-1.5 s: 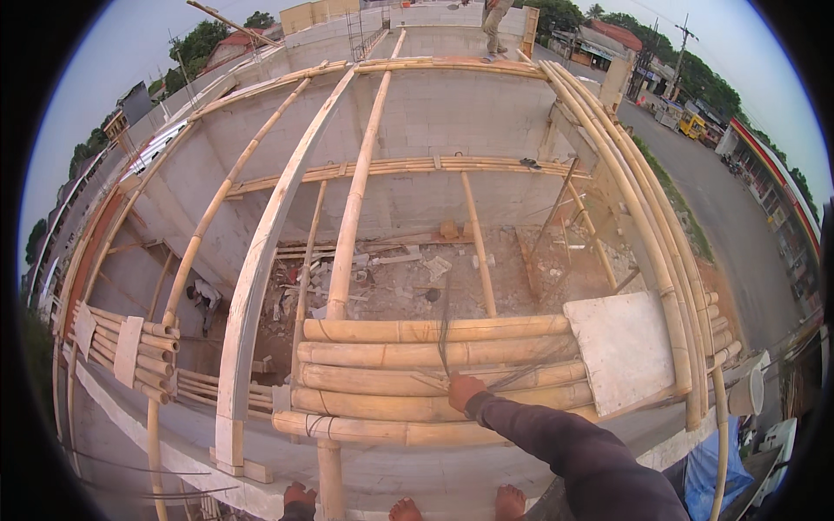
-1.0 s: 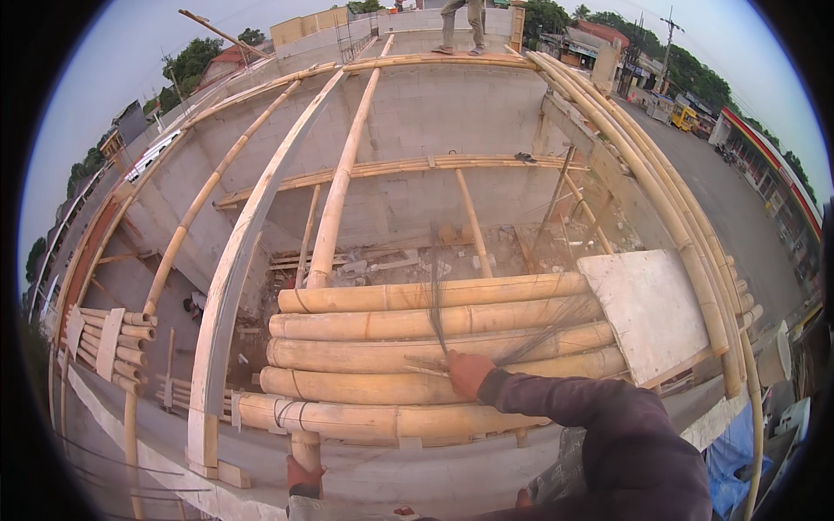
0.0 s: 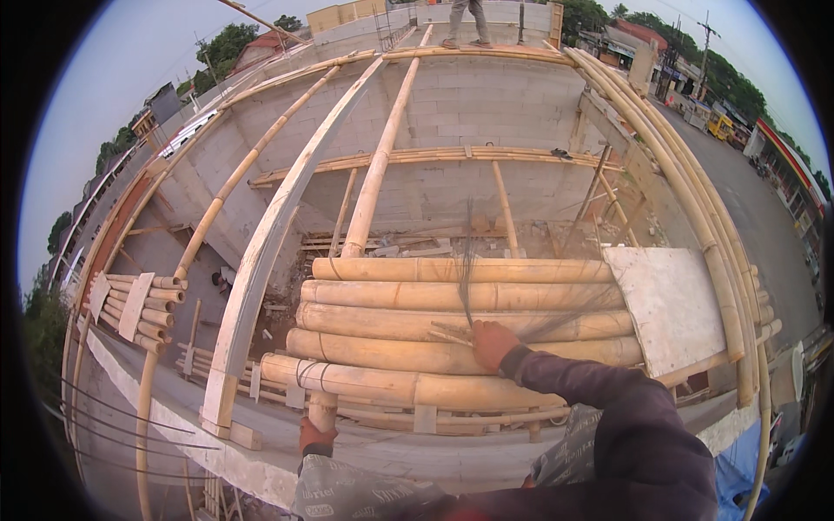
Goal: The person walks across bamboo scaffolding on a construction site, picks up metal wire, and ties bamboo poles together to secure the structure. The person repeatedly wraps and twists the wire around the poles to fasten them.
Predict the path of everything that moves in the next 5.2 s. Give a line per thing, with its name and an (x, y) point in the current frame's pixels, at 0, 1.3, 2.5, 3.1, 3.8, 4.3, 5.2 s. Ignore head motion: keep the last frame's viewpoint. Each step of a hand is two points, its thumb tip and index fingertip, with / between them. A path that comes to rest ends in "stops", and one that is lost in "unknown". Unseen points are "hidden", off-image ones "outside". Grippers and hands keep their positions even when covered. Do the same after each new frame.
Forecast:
bundle of thin metal tie wire: (476, 328) (479, 327) (480, 331) (484, 325) (480, 327) (479, 311) (471, 301)
long-handled wire pliers: (456, 336) (460, 333) (461, 331) (467, 332) (460, 328) (460, 316) (452, 303)
left hand: (336, 432)/(310, 421) (339, 431)/(312, 420) (271, 270)/(245, 232) (260, 119)/(254, 119) (295, 388)/(283, 387) (340, 437)/(311, 422) (339, 437)/(310, 422)
right hand: (479, 342)/(482, 335) (481, 344)/(484, 333) (482, 343)/(484, 333) (487, 339)/(489, 332) (485, 339)/(488, 330) (482, 324)/(484, 315) (471, 314)/(477, 300)

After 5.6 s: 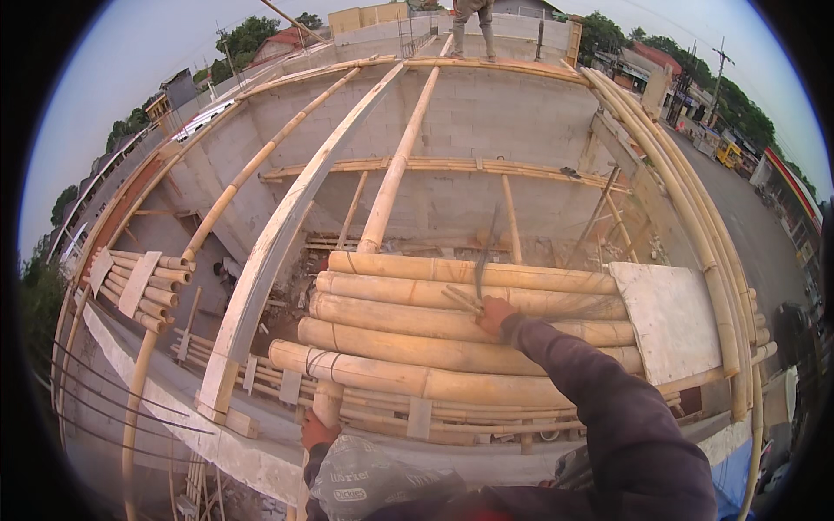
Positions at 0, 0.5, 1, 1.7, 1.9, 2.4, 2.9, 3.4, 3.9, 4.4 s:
long-handled wire pliers: (465, 301) (466, 300) (465, 302) (456, 296) (464, 299) (466, 299) (467, 298) (470, 297) (479, 291) (479, 295)
left hand: (338, 430)/(310, 413) (337, 429)/(310, 413) (338, 430)/(308, 414) (320, 413)/(298, 400) (319, 399)/(300, 384) (400, 287)/(395, 238) (463, 177)/(454, 153) (449, 126)/(459, 88) (313, 403)/(289, 389) (345, 437)/(316, 423)

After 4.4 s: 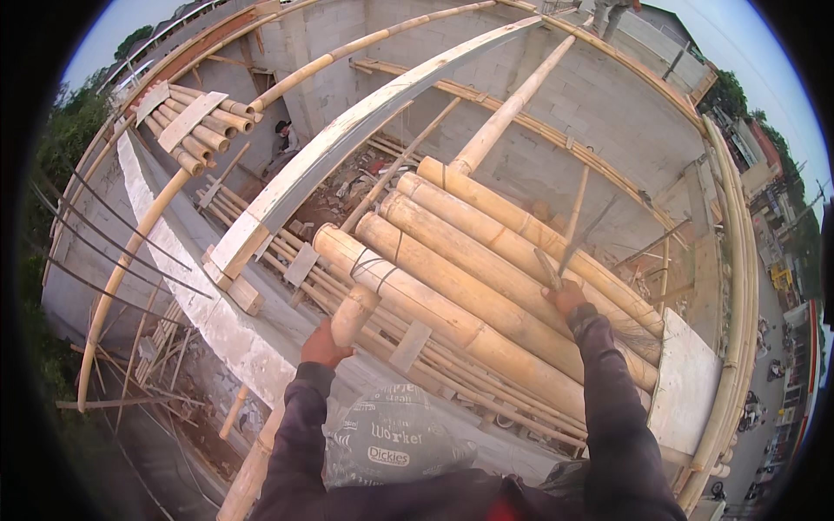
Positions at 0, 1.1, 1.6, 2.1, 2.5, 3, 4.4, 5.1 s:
bundle of thin metal tie wire: (562, 281) (556, 281) (555, 281) (557, 280) (571, 284) (579, 292) (559, 302) (566, 307)
long-handled wire pliers: (550, 271) (546, 272) (544, 273) (544, 272) (563, 273) (572, 282) (548, 287) (557, 292)
left hand: (354, 353)/(330, 326) (363, 338)/(337, 313) (362, 338)/(337, 314) (359, 335)/(337, 314) (360, 335)/(343, 318) (360, 343)/(338, 321) (347, 348)/(326, 329) (326, 347)/(306, 322)
right hand: (544, 291)/(558, 286) (541, 292)/(555, 288) (540, 291)/(555, 288) (540, 290)/(555, 289) (555, 289)/(562, 289) (563, 297)/(568, 295) (541, 307)/(553, 306) (549, 311)/(557, 311)

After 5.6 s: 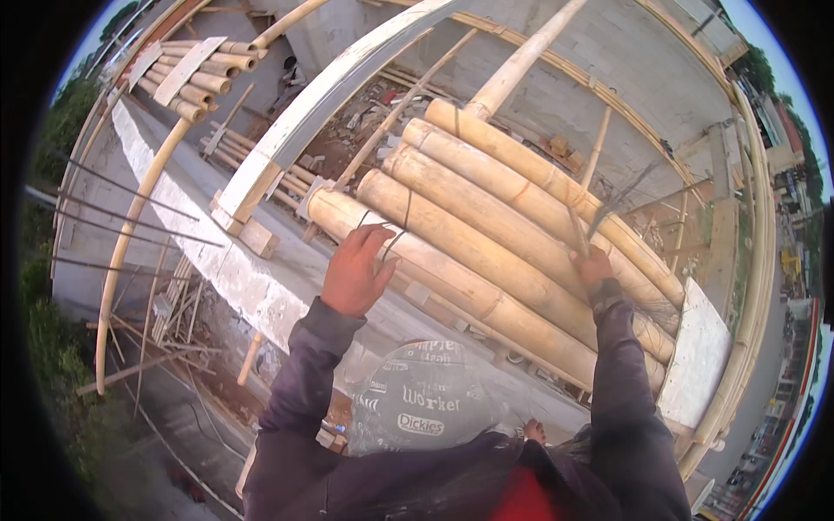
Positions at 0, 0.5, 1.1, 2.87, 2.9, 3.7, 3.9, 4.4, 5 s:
bundle of thin metal tie wire: (588, 247) (609, 241) hidden (749, 462) (749, 460) (699, 372) (699, 375) (697, 379) (695, 384)
long-handled wire pliers: (579, 234) (598, 222) hidden (745, 477) (745, 472) (718, 439) stops
left hand: (392, 266)/(388, 239) (499, 302)/(542, 259) (511, 300)/(533, 255) (760, 443)/(748, 452) (760, 439)/(749, 449) (705, 366)/(695, 358) (707, 366)/(697, 360) (704, 367)/(696, 364) (701, 373)/(693, 370)
right hand: (571, 254)/(582, 253) (601, 257)/(608, 253) unknown

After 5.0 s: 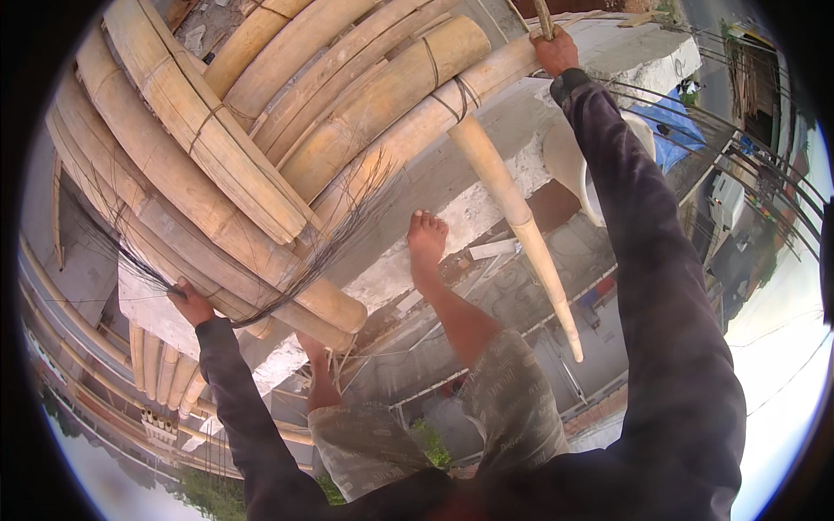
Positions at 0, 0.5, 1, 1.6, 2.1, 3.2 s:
bundle of thin metal tie wire: (190, 302) (203, 299) (222, 285) (221, 283) (255, 443) (243, 501)
long-handled wire pliers: (543, 18) (545, 25) (535, 28) (347, 241) (322, 264) outside
left hand: (179, 279)/(182, 282) (194, 278)/(187, 280) (210, 268)/(205, 273) (214, 271)/(218, 269) (231, 428)/(240, 426) (206, 484)/(221, 496)
right hand: (534, 37)/(545, 32) (537, 43)/(546, 42) (538, 55)/(546, 48) (365, 273)/(372, 257) (346, 301)/(351, 281) outside

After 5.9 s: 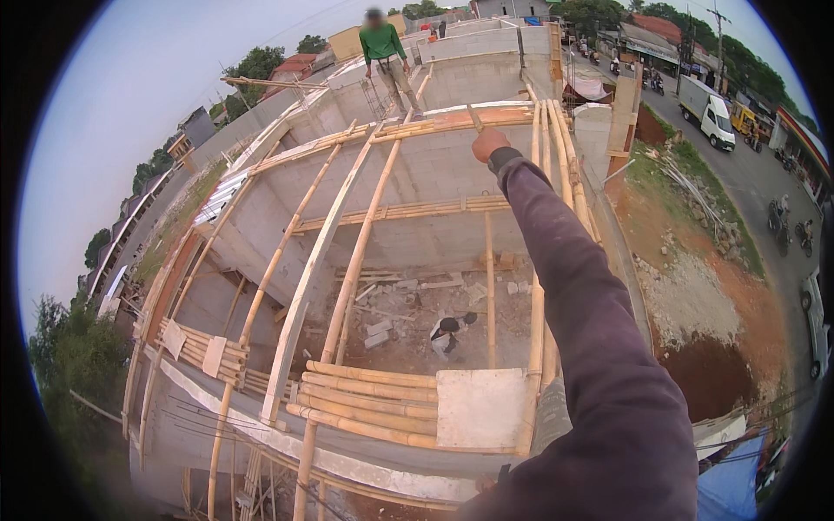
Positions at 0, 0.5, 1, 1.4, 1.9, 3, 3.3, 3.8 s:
bundle of thin metal tie wire: hidden (388, 476) (398, 456) (352, 463) (334, 472) (369, 492) stops
long-handled wire pliers: (476, 121) (432, 424) (428, 449) (421, 455) (427, 463) (455, 276) (448, 275) (448, 251)
right hand: (478, 146)/(482, 145) (438, 437)/(446, 429) (436, 461)/(437, 457) (437, 464)/(437, 456) (438, 477)/(431, 467) (454, 309)/(451, 293) (449, 307)/(448, 294) (451, 280)/(452, 271)

